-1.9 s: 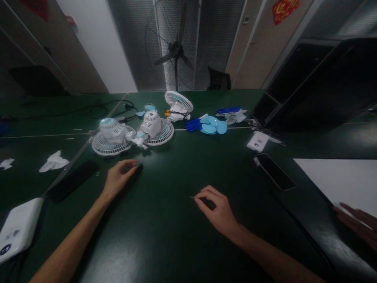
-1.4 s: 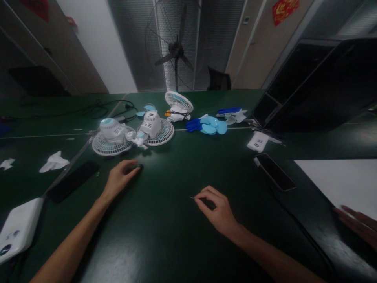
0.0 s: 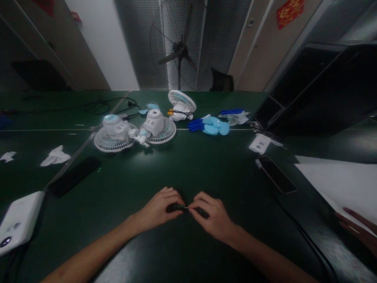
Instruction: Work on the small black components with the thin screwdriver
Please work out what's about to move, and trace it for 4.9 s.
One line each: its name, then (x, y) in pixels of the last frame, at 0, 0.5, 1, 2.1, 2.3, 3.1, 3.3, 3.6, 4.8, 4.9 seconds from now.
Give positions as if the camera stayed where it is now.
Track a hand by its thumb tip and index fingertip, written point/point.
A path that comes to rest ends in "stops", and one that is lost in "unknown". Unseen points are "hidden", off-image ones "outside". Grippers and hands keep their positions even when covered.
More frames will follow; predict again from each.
small black component: (180, 207) (182, 205) (150, 168) hidden hidden hidden hidden hidden hidden hidden
small black component: hidden hidden hidden hidden (124, 158) (124, 158) (125, 158) (132, 164) (175, 191) (179, 197)
left hand: (183, 214)/(185, 210) (181, 214)/(186, 202) (149, 170)/(152, 168) (118, 160)/(117, 159) (120, 160)/(120, 157) (121, 160)/(123, 159) (123, 161)/(125, 159) (132, 166)/(132, 164) (173, 194)/(175, 189) (177, 200)/(181, 193)
right hand: (192, 209)/(189, 211) (196, 202)/(193, 202) (197, 202)/(193, 203) (198, 204)/(194, 205) (198, 204)/(194, 205) (197, 203)/(194, 204) (197, 203)/(194, 205) (197, 204)/(194, 205) (198, 206)/(195, 207) (198, 206)/(196, 207)

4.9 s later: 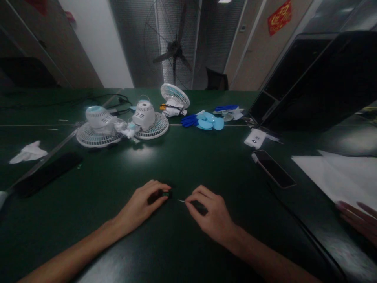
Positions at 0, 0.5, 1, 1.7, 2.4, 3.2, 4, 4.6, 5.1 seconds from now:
thin black-handled screwdriver: (195, 205) (192, 209) (190, 210) (189, 216) (193, 211) stops
small black component: (167, 193) (173, 204) (173, 207) (172, 210) (119, 155) hidden hidden hidden hidden
left hand: (165, 197)/(170, 190) (171, 209)/(178, 195) (172, 211)/(179, 193) (169, 218)/(181, 197) (117, 159)/(120, 155) (113, 164)/(107, 162) (104, 152)/(101, 144) (109, 153)/(106, 150) (111, 155)/(108, 152)
right hand: (189, 202)/(186, 204) (186, 207)/(182, 208) (182, 209)/(178, 208) (183, 215)/(178, 215) (186, 210)/(182, 211) stops

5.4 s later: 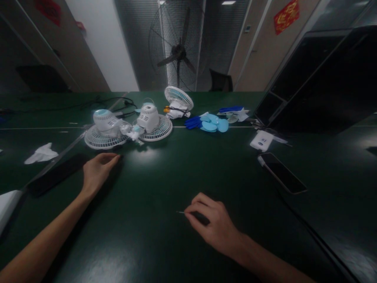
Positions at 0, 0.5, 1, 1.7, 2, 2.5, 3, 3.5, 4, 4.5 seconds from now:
thin black-handled screwdriver: (196, 215) (196, 215) (196, 215) (196, 216) (195, 215) (197, 212) (197, 212) (199, 207) stops
small black component: (121, 157) (120, 157) (121, 157) (121, 157) (128, 160) (174, 202) (176, 207) (176, 209) (174, 200) (110, 157)
right hand: (189, 214)/(185, 215) (189, 214)/(185, 215) (189, 215)/(185, 216) (189, 216)/(185, 216) (188, 214)/(184, 215) (192, 209)/(188, 211) (191, 211)/(188, 212) (193, 205)/(189, 207) stops

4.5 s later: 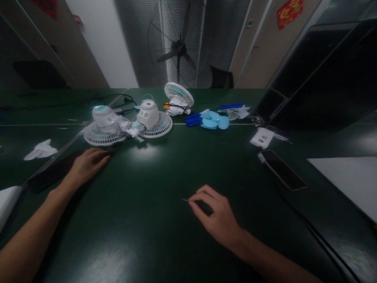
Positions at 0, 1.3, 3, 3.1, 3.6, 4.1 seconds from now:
small black component: hidden hidden (111, 153) (111, 152) (113, 155) (132, 159)
left hand: (109, 159)/(109, 154) (105, 155)/(103, 150) (109, 154)/(106, 150) (110, 155)/(107, 150) (111, 156)/(109, 153) (130, 161)/(130, 156)

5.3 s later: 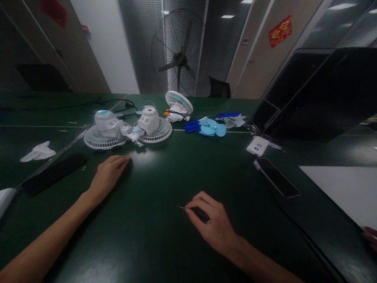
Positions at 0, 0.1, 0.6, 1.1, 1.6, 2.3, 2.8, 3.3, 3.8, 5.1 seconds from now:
thin black-handled screwdriver: (196, 211) (196, 211) (195, 210) (196, 213) (193, 216) (194, 215) (198, 205) stops
small black component: (130, 161) (130, 160) (146, 172) (174, 210) (174, 210) (173, 211) (173, 210) (169, 170) (141, 154) hidden
left hand: (128, 164)/(132, 160) (130, 163)/(131, 160) (145, 177)/(148, 175) (171, 216)/(172, 218) (171, 217)/(172, 216) (172, 217)/(173, 216) (172, 215)/(175, 211) (167, 177)/(168, 174) (140, 158)/(140, 155) (130, 153)/(126, 151)
right hand: (190, 210)/(186, 212) (190, 209)/(186, 211) (190, 209)/(185, 210) (191, 211)/(188, 215) (189, 215)/(186, 219) (190, 214)/(186, 216) (194, 204)/(189, 206) stops

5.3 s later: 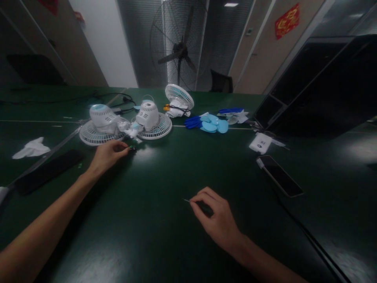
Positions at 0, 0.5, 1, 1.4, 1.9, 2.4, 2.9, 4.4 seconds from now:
small black component: (132, 149) (132, 149) (170, 181) (181, 201) (181, 200) (181, 200) (181, 206) (129, 150)
left hand: (131, 150)/(127, 148) (129, 150)/(126, 148) (167, 185)/(170, 181) (178, 207)/(182, 204) (178, 207)/(182, 203) (178, 206)/(182, 204) (180, 214)/(184, 209) (126, 155)/(129, 148)

